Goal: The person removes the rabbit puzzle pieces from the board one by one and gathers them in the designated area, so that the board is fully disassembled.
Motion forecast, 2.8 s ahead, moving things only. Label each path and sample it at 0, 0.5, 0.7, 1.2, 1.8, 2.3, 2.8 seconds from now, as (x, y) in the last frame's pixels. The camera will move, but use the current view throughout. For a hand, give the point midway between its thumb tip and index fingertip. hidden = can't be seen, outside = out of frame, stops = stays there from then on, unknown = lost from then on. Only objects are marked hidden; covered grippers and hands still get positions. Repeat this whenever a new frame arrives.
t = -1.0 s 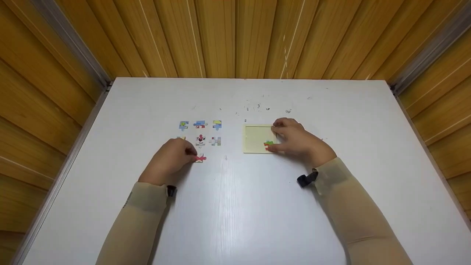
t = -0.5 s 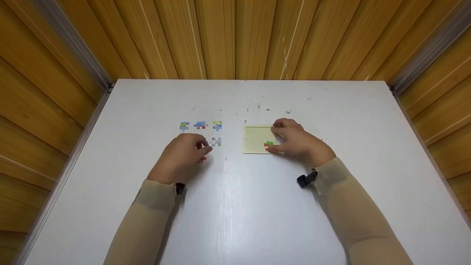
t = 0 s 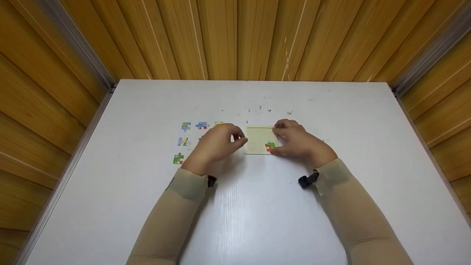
green and red puzzle piece: (270, 146) (270, 146) (270, 146) (271, 146) (271, 146) (272, 146) (265, 134)
left hand: (248, 144) (266, 141) (269, 144) (274, 147) (275, 146) (275, 145) (269, 133)

